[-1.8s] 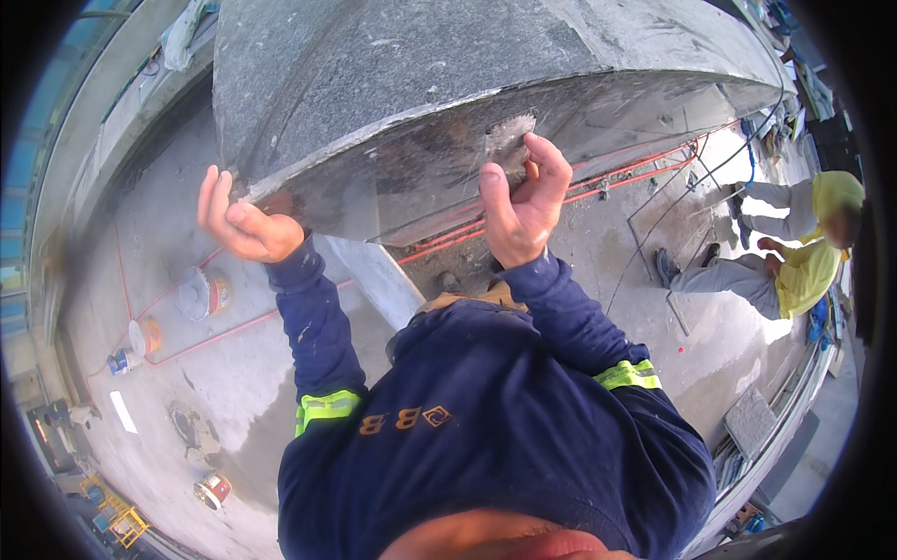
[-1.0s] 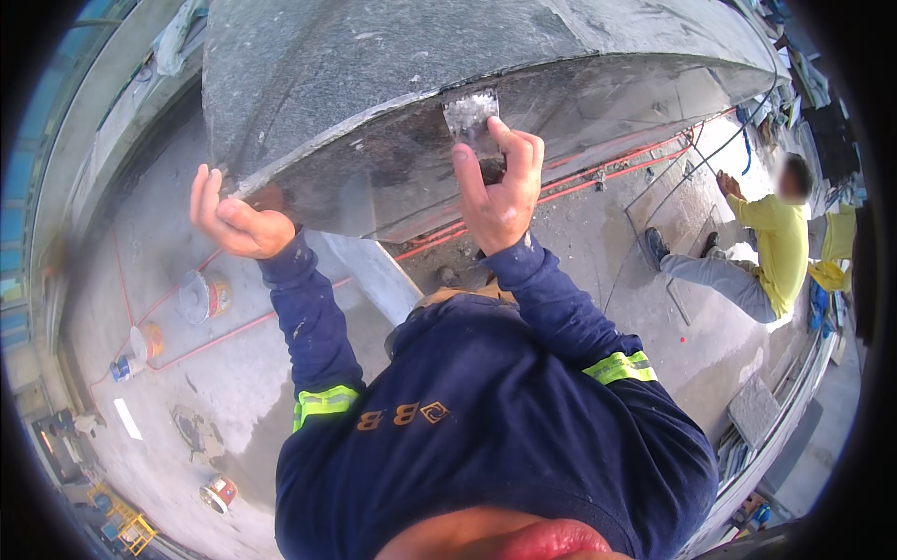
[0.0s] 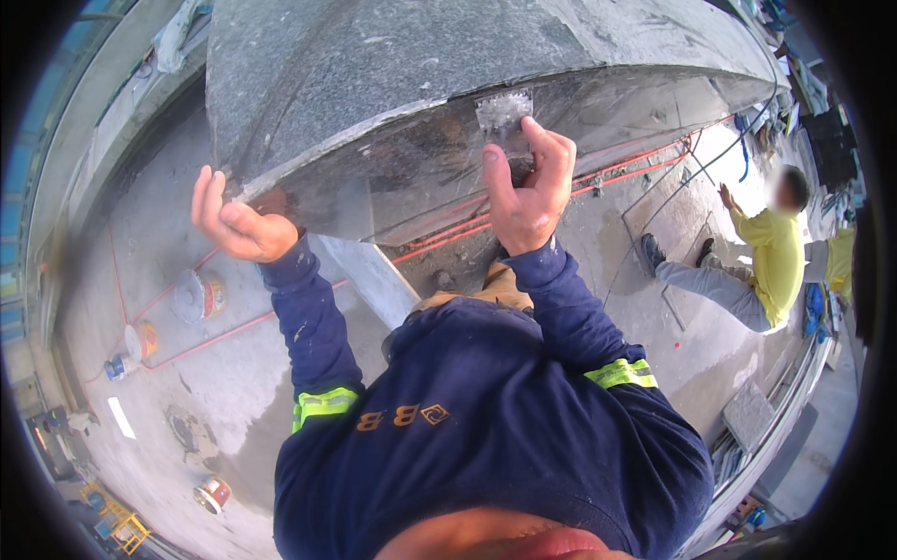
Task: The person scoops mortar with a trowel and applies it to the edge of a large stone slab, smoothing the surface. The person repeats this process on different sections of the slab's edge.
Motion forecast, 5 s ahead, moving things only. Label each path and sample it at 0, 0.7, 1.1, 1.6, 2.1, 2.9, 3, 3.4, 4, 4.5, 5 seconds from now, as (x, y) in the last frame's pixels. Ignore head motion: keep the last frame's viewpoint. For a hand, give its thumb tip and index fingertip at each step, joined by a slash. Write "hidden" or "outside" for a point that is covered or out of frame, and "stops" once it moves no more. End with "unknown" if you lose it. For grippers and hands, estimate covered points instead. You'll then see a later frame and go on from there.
black-handled putty knife (small trowel): (512, 139) (490, 159) (455, 143) (510, 167) (462, 49) (493, 21) (490, 18) (482, 51) (511, 29) (551, 25) (655, 145)
right hand: (489, 152)/(528, 122) (465, 174)/(503, 140) (432, 151)/(466, 119) (498, 189)/(519, 142) (479, 76)/(428, 42) (514, 21)/(496, 15) (514, 17)/(485, 11) (501, 54)/(477, 47) (540, 32)/(503, 24) (578, 31)/(567, 26) (649, 94)/(647, 74)

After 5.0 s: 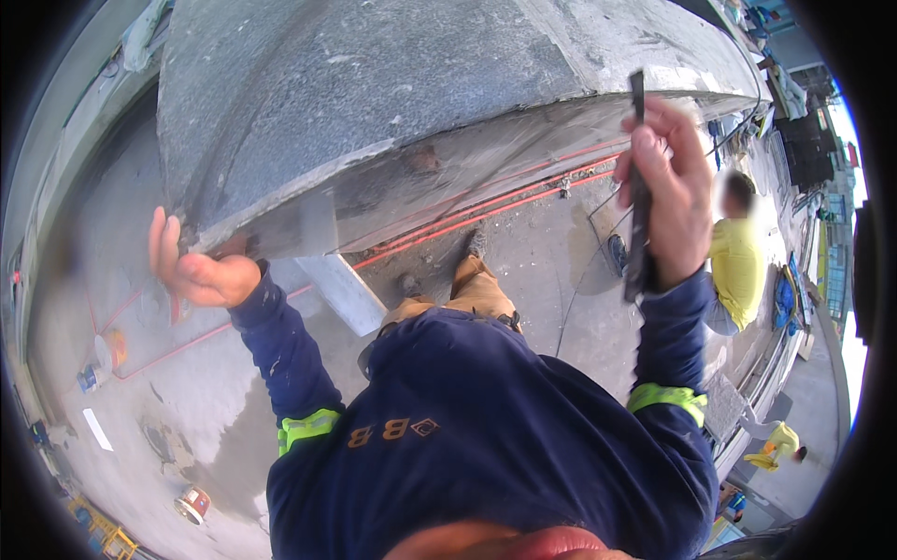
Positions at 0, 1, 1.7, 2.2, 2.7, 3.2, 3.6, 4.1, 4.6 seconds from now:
black-handled putty knife (small trowel): (639, 182) (555, 215) (420, 271) (592, 191) (596, 57) (633, 72) (466, 85) (410, 103) (494, 51)
right hand: (641, 130)/(637, 101) (562, 142)/(546, 135) (405, 196)/(419, 172) (582, 223)/(576, 168) (629, 71)/(590, 48) (648, 86)/(621, 62) (508, 84)/(470, 70) (437, 84)/(412, 91) (528, 36)/(493, 30)

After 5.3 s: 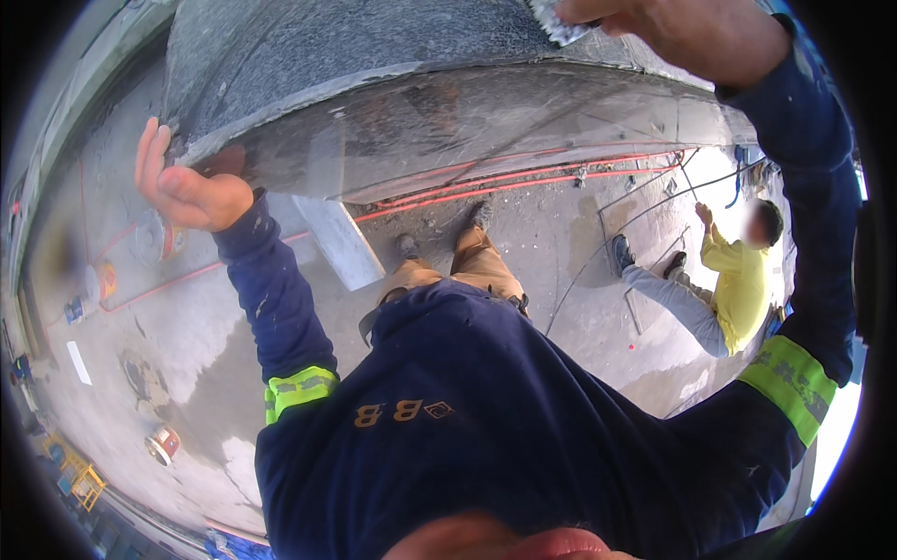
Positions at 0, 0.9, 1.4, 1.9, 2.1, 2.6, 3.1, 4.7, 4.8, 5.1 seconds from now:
black-handled putty knife (small trowel): (572, 20) (631, 12) (577, 39) (654, 27) (623, 39) (738, 56) (616, 188) (556, 197) (561, 196) (532, 190)
right hand: (615, 12)/(586, 4) (662, 23)/outside (614, 43)/(572, 30) (681, 37)/(658, 20) (650, 49)/(617, 35) (733, 75)/(725, 41) (644, 116)/(632, 101) (558, 132)/(573, 112) (576, 125)/(584, 108) (548, 116)/(557, 97)

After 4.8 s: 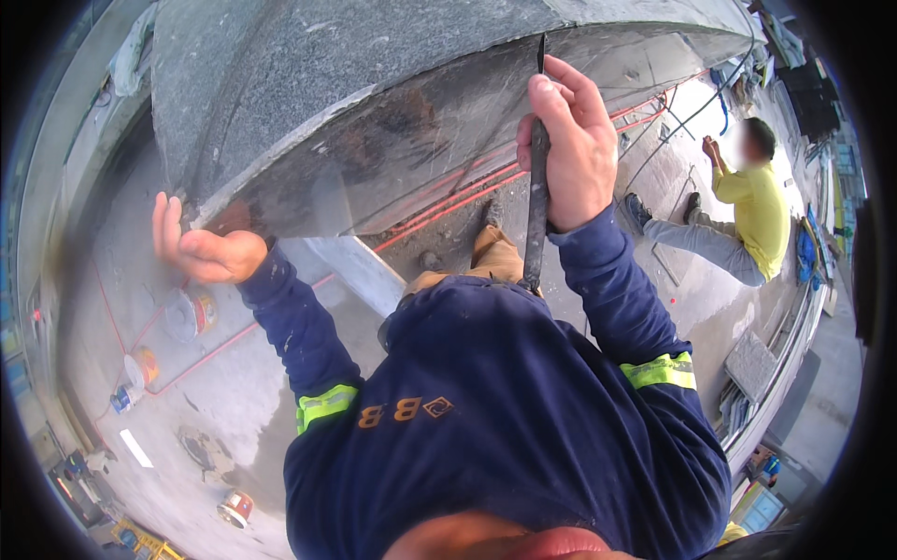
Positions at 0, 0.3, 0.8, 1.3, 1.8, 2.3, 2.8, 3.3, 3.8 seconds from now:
black-handled putty knife (small trowel): (540, 158) (510, 161) (514, 158) (441, 207) (439, 196) (430, 198) (471, 211) (595, 330) (577, 285)
right hand: (528, 89)/(533, 72) (498, 89)/(505, 71) (503, 87)/(510, 67) (422, 141)/(436, 108) (417, 121)/(437, 91) (403, 134)/(427, 98) (489, 143)/(423, 142) (588, 302)/(594, 310) (575, 249)/(576, 245)

